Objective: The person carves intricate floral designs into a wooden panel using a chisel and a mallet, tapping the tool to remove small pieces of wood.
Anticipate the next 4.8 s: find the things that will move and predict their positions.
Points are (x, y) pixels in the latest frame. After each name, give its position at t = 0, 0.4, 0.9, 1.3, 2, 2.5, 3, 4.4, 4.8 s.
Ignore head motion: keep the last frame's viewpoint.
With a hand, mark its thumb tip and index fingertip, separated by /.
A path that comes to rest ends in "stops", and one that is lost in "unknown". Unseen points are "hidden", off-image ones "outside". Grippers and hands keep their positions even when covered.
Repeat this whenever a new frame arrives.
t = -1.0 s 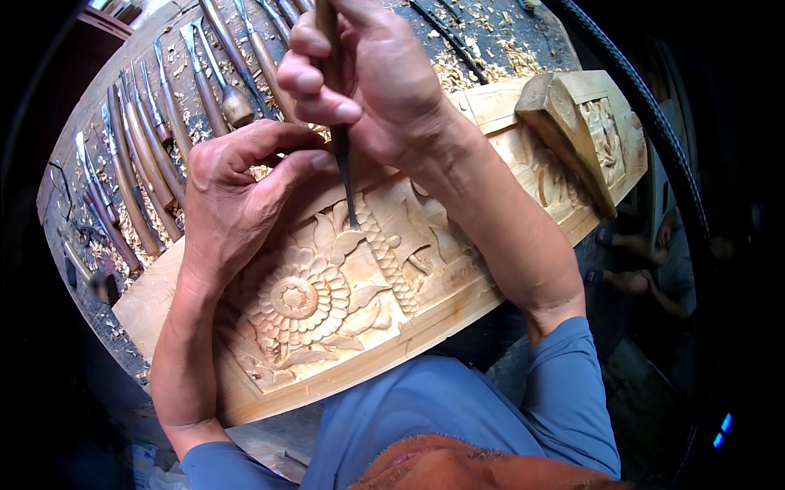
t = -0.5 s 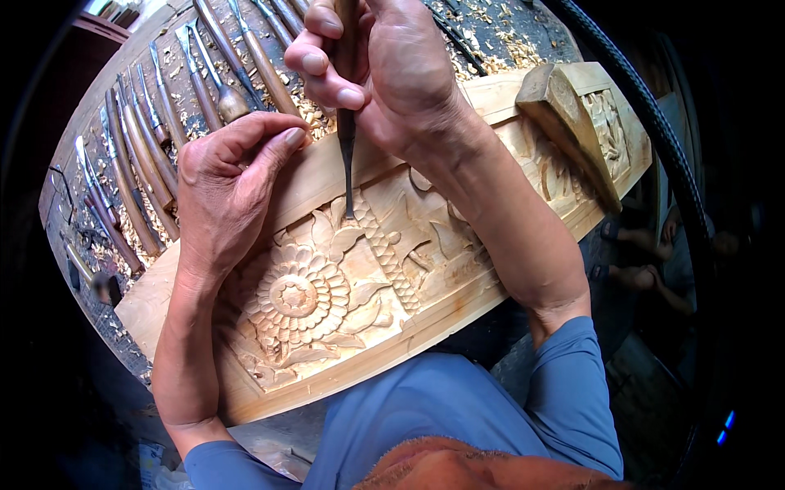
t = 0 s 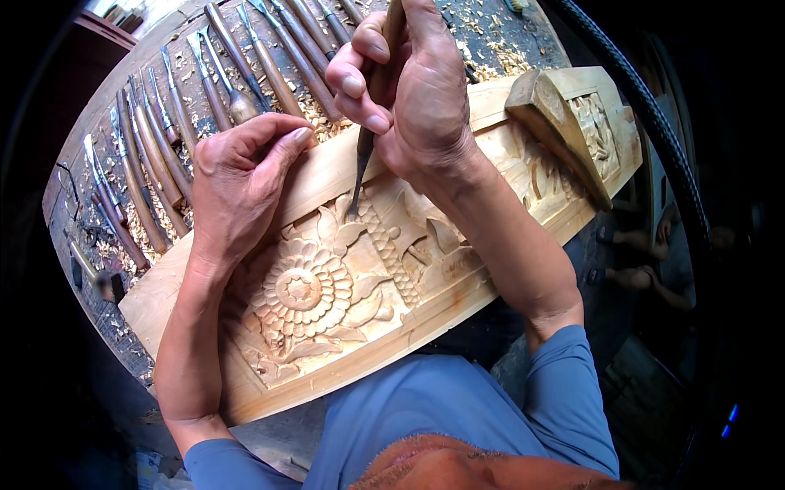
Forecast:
narrow chisel with long wooden handle: (381, 81) (323, 97) (404, 84) (393, 88) (329, 97) (408, 77) (491, 66) (470, 215) (465, 210)
left hand: (301, 131)/(306, 126) (296, 129)/(305, 122) (298, 123)/(308, 122) (298, 125)/(305, 122) (298, 126)/(308, 124) (296, 123)/(305, 123) (276, 110)/(280, 91) (425, 315)/(372, 204) (424, 306)/(371, 200)
right hand: outside/(370, 55) outside/(272, 59) outside/(405, 53) outside/(395, 60) (317, 35)/(287, 80) outside outside/(509, 26) (605, 135)/(483, 240) (575, 128)/(456, 236)

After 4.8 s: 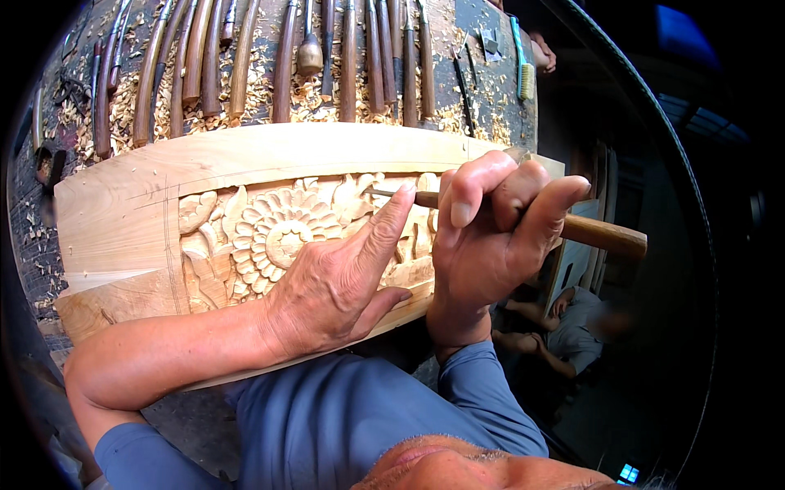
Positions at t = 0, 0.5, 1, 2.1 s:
narrow chisel with long wooden handle: (497, 213) (504, 237) (548, 202) (524, 176)
left hand: (394, 296)/(407, 185) (387, 305)/(417, 208) (369, 349)/(393, 333) (360, 83)/(369, 68)
right hand: (592, 187)/(504, 224) (605, 227)/(517, 256) (643, 205)/(580, 136) (631, 156)/(579, 178)

